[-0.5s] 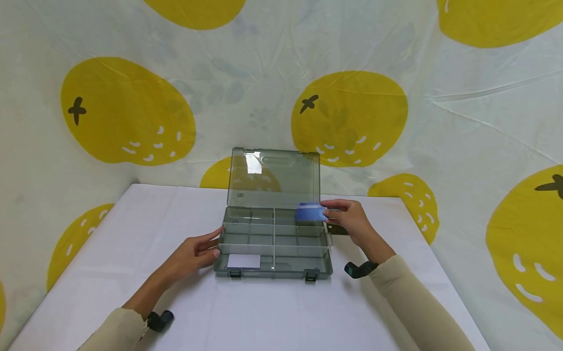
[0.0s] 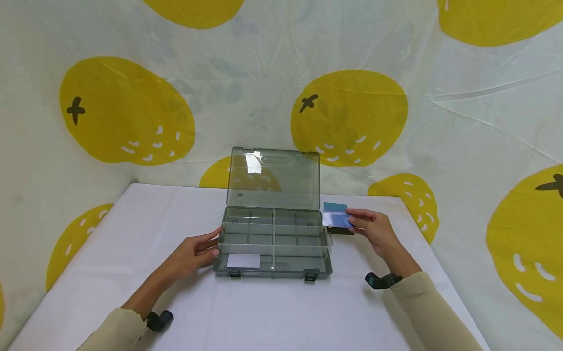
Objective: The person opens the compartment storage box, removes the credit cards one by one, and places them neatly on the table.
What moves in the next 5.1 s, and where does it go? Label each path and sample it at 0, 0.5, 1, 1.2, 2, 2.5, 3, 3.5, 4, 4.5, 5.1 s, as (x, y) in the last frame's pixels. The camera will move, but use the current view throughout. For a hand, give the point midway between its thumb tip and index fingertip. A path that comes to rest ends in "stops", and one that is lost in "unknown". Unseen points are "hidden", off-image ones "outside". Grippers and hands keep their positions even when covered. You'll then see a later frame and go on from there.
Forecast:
dark blue credit card: (337, 220) (345, 228) (349, 239) (347, 245) stops
right hand: (354, 215) (362, 224) (365, 234) (362, 239) (366, 235) (341, 234) (310, 239) (278, 249) (247, 254) (236, 256) (235, 252)

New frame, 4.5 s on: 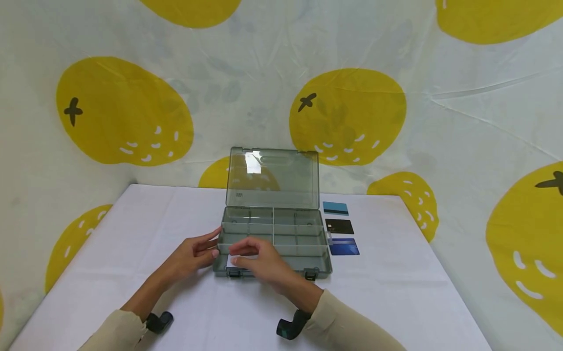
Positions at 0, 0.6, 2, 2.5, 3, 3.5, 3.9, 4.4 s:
white card with black stripe: (242, 260) (235, 260) (233, 255) (234, 254) (240, 248) (269, 241) (299, 243) (328, 246)
right hand: (235, 256) (235, 252) (236, 253) (238, 254) (255, 245) (288, 239) (318, 243) (347, 246)

